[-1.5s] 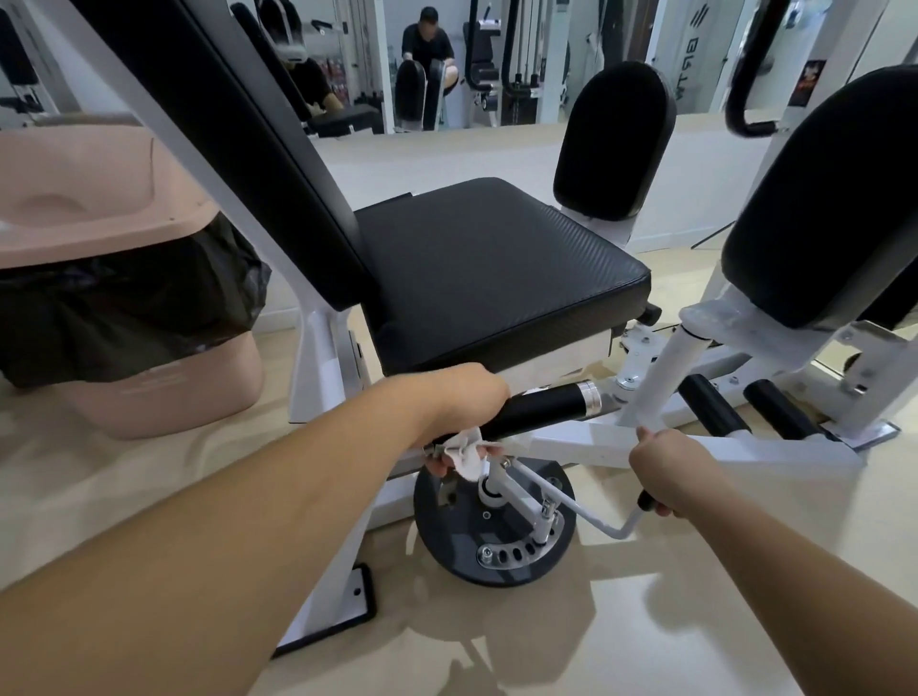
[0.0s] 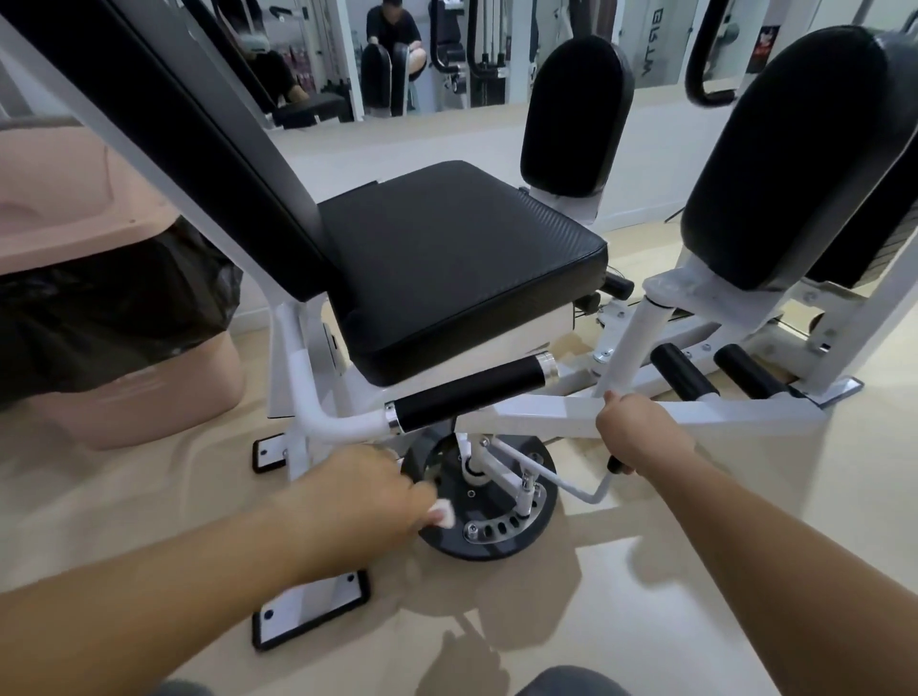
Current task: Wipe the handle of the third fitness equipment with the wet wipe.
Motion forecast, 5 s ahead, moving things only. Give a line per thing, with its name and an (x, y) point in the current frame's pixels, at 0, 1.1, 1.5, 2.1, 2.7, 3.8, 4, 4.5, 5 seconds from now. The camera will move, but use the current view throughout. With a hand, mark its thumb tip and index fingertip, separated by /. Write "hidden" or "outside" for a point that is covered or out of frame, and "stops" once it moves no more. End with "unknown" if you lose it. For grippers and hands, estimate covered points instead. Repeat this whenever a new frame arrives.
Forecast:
white wet wipe: (442, 512) (640, 423) (633, 456) (628, 459) (653, 426) outside outside outside outside
left hand: (408, 522)/(406, 515) (644, 413)/(651, 444) (619, 411)/(649, 446) (621, 476)/(624, 446) (661, 426)/(652, 429) outside outside outside outside
right hand: (620, 412)/(604, 389) (683, 471)/(665, 470) (694, 466)/(656, 471) (692, 482)/(658, 482) (678, 495)/(647, 498) outside outside outside outside

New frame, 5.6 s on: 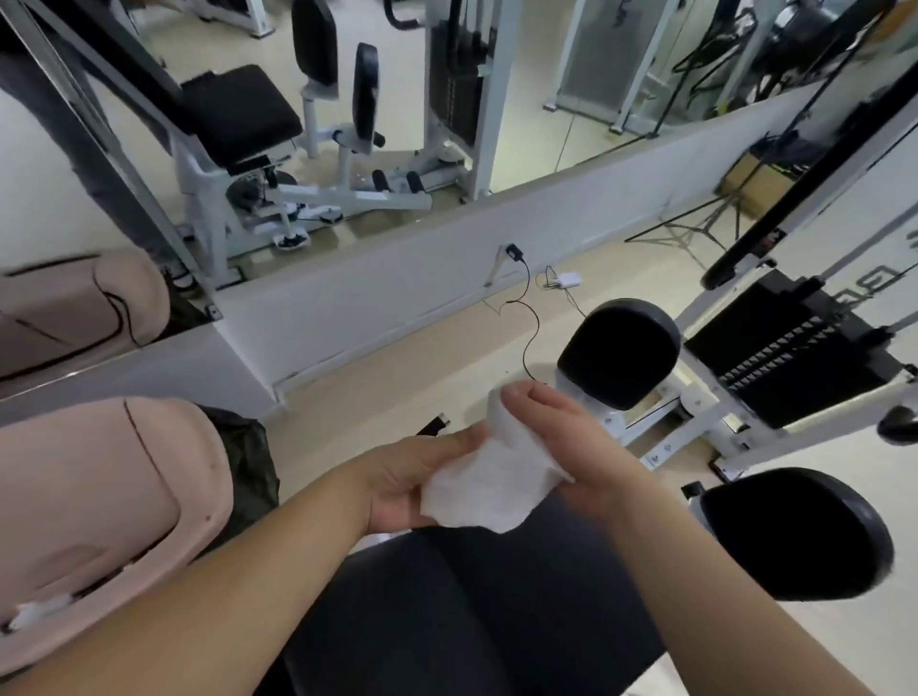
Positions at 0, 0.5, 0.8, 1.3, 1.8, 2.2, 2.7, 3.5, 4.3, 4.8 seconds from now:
white wet wipe: (495, 471) (415, 433) (380, 396) (430, 422) (421, 434) (422, 428) (412, 429) (435, 447) (419, 460) (412, 448)
left hand: (495, 428)/(505, 457) (413, 405)/(418, 419) (382, 380)/(382, 388) (432, 418)/(435, 424) (419, 434)/(422, 436) (423, 428)/(424, 432) (405, 439)/(418, 428) (435, 403)/(440, 429) (424, 411)/(424, 435) (412, 437)/(402, 450)
right hand: (504, 392)/(503, 407) (451, 396)/(452, 407) (451, 404)/(457, 421) (440, 407)/(465, 434) (441, 406)/(466, 433) (440, 407)/(465, 433) (440, 407)/(466, 434) (440, 406)/(464, 434) (445, 404)/(465, 434) (450, 402)/(464, 434)

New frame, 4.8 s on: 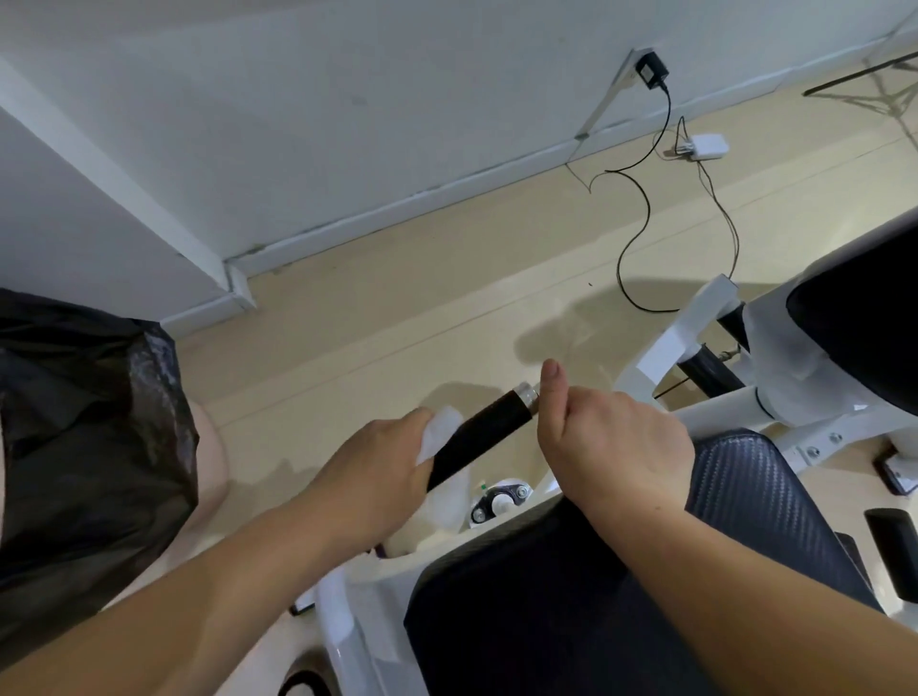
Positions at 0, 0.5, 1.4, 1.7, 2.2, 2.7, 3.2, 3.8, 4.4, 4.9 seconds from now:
white wet wipe: (445, 462) (532, 452) (397, 505) (452, 398) (497, 427) (518, 418) (520, 401) (409, 403) (465, 385) (522, 410)
left hand: (447, 435)/(418, 463) (491, 462)/(515, 377) (336, 554)/(412, 449) (491, 464)/(510, 367) (503, 442)/(490, 368) (497, 433)/(505, 364) (522, 372)/(516, 400) (410, 375)/(416, 401) (469, 375)/(468, 417) (531, 351)/(523, 418)

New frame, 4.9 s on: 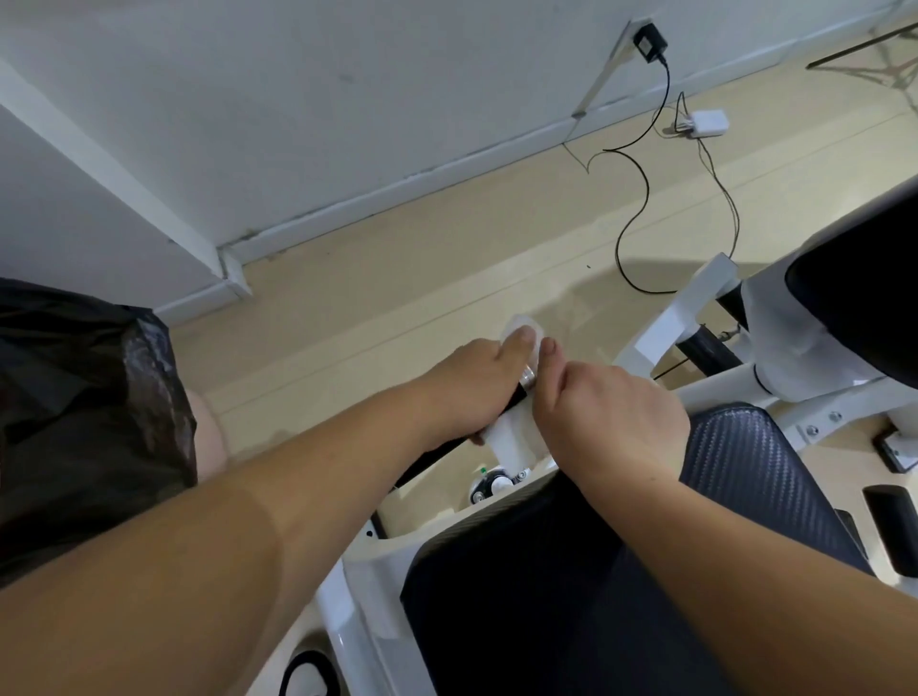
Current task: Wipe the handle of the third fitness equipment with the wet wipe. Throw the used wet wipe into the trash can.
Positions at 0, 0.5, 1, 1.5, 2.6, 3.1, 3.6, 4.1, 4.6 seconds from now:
white wet wipe: (518, 387) (380, 351) (420, 458) (520, 391) (489, 442) (316, 570) hidden hidden hidden
left hand: (526, 327)/(519, 396) (384, 347)/(381, 377) (353, 520)/(424, 481) (480, 427)/(528, 375) (503, 350)/(494, 406) (246, 426)/(312, 493) unknown

